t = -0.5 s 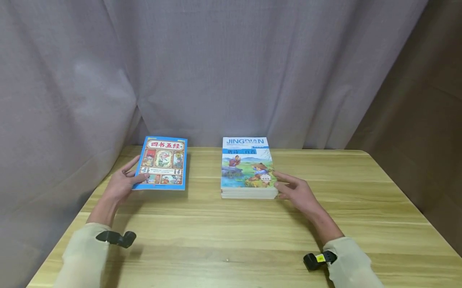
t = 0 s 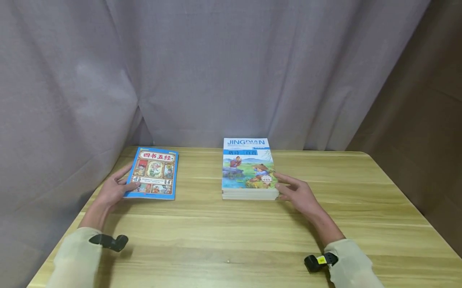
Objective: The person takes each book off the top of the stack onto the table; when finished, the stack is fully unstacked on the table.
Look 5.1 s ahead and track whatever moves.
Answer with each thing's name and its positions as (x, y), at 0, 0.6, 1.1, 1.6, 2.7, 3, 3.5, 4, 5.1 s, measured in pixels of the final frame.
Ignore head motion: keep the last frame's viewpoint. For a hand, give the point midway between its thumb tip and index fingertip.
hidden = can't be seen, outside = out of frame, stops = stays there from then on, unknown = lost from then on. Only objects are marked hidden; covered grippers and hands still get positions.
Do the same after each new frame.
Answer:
blue-bordered illustrated book: (154, 172) (151, 175) (141, 173) (138, 172) stops
left hand: (146, 172) (142, 177) (130, 176) (125, 175) (178, 160) (192, 163) (220, 167) (239, 168) (234, 169)

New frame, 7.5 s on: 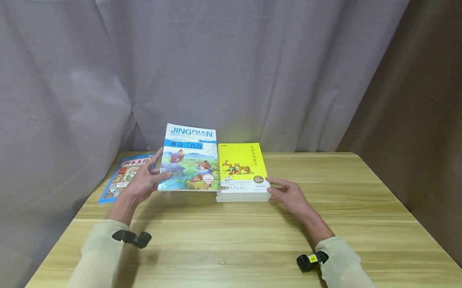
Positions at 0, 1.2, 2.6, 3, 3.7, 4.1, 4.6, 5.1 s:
white and blue JINGDIAN book: (189, 158) (182, 175) stops
yellow book with tiger picture: (243, 168) (243, 168) (243, 168) (243, 168) (243, 170) (247, 172) (249, 175) (250, 178)
left hand: (175, 160) (171, 175) (172, 176) (196, 173) (227, 182) stops

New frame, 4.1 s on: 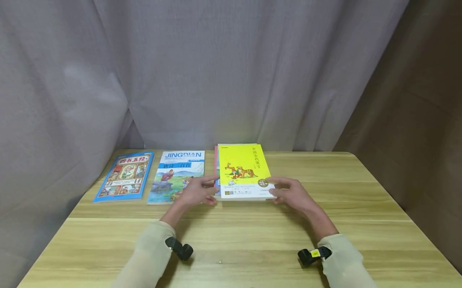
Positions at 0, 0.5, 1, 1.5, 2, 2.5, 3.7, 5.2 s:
yellow book with tiger picture: (245, 170) (247, 174) (248, 177) (255, 178) (257, 175) (273, 169) (296, 175) (289, 175)
right hand: (275, 185) (273, 185) (273, 183) (279, 183) (284, 181) (300, 174) (321, 176) (319, 171)

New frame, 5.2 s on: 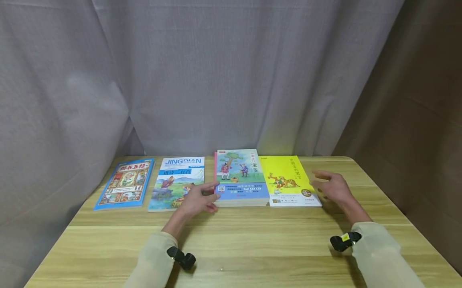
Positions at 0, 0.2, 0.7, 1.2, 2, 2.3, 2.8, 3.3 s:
green illustrated book with blue band: (240, 174) (240, 174) (240, 174) (240, 174) (242, 175) (245, 177) (249, 181) (252, 181)
right hand: (318, 176) (310, 170) (282, 178) (268, 184) (267, 186) (271, 188) (273, 190) (276, 187)

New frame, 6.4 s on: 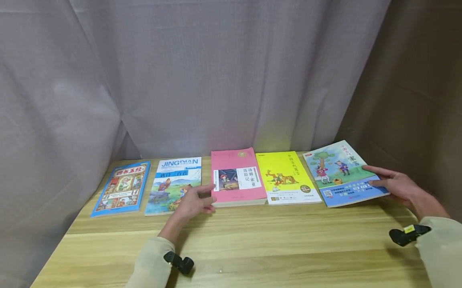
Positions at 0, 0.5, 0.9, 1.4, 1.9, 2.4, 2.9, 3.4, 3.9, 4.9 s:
pink book: (237, 176) (237, 176) (237, 176) (237, 176) (237, 176) (236, 176) (233, 177) (228, 180) (225, 183) (222, 187)
left hand: (224, 191) (224, 191) (224, 191) (228, 189) (231, 183) (229, 182) (226, 183) (221, 185) (217, 186) (209, 186)

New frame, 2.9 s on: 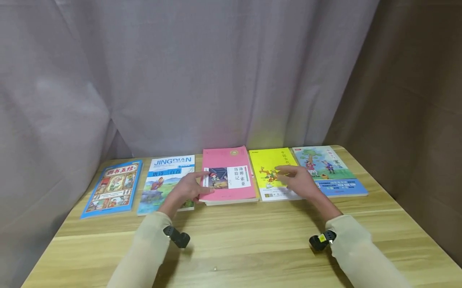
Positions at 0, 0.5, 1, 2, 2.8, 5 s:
pink book: (227, 174) (222, 178) (219, 181) (216, 184) (189, 187) hidden
left hand: (220, 181) (214, 182) (211, 184) (203, 184) (173, 188) unknown
right hand: (284, 172) (264, 179) (259, 183) stops

